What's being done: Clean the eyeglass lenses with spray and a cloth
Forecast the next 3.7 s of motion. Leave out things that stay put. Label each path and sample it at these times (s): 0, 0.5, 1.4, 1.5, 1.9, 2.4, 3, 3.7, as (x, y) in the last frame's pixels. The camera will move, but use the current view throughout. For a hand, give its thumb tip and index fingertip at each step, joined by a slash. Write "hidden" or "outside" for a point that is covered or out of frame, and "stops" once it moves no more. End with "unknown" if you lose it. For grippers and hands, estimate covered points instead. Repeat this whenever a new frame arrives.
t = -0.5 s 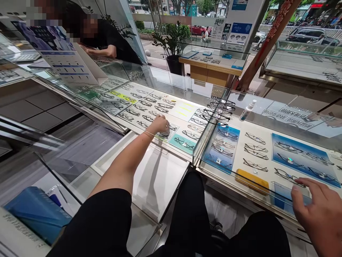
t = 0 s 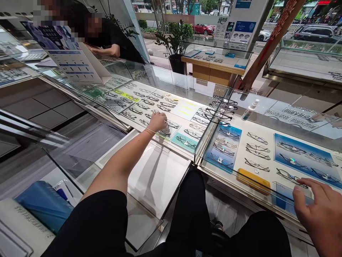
black-framed eyeglasses: (218, 118) (218, 118) (218, 118) (218, 118) (218, 118) (220, 115) (213, 122) (166, 178)
left hand: (169, 124)/(168, 120) (172, 135)/(157, 120) (171, 148)/(165, 133) (172, 158)/(168, 146) (207, 142)/(201, 145) (214, 117)/(213, 116) (204, 126)/(203, 125) (159, 176)/(160, 179)

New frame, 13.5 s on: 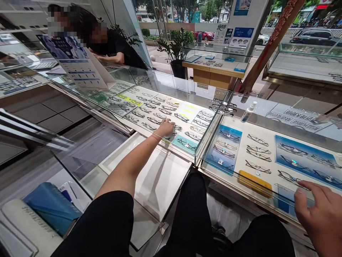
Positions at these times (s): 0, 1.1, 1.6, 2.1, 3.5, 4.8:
left hand: (173, 131)/(176, 129) (179, 123)/(179, 124) (181, 122)/(182, 121) (179, 125)/(180, 125) (180, 167)/(165, 171) (221, 113)/(218, 112)

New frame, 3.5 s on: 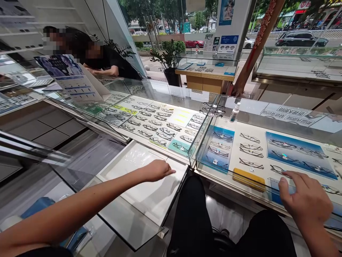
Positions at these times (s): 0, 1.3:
left hand: (176, 170)/(162, 174) (212, 115)/(209, 114)

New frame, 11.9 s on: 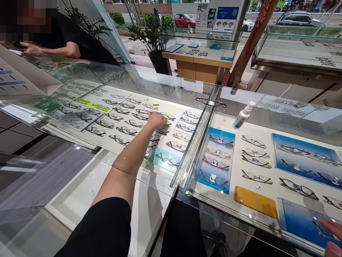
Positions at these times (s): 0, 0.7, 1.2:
left hand: (165, 120)/(166, 123) (159, 116)/(160, 114) (153, 177)/(140, 188)

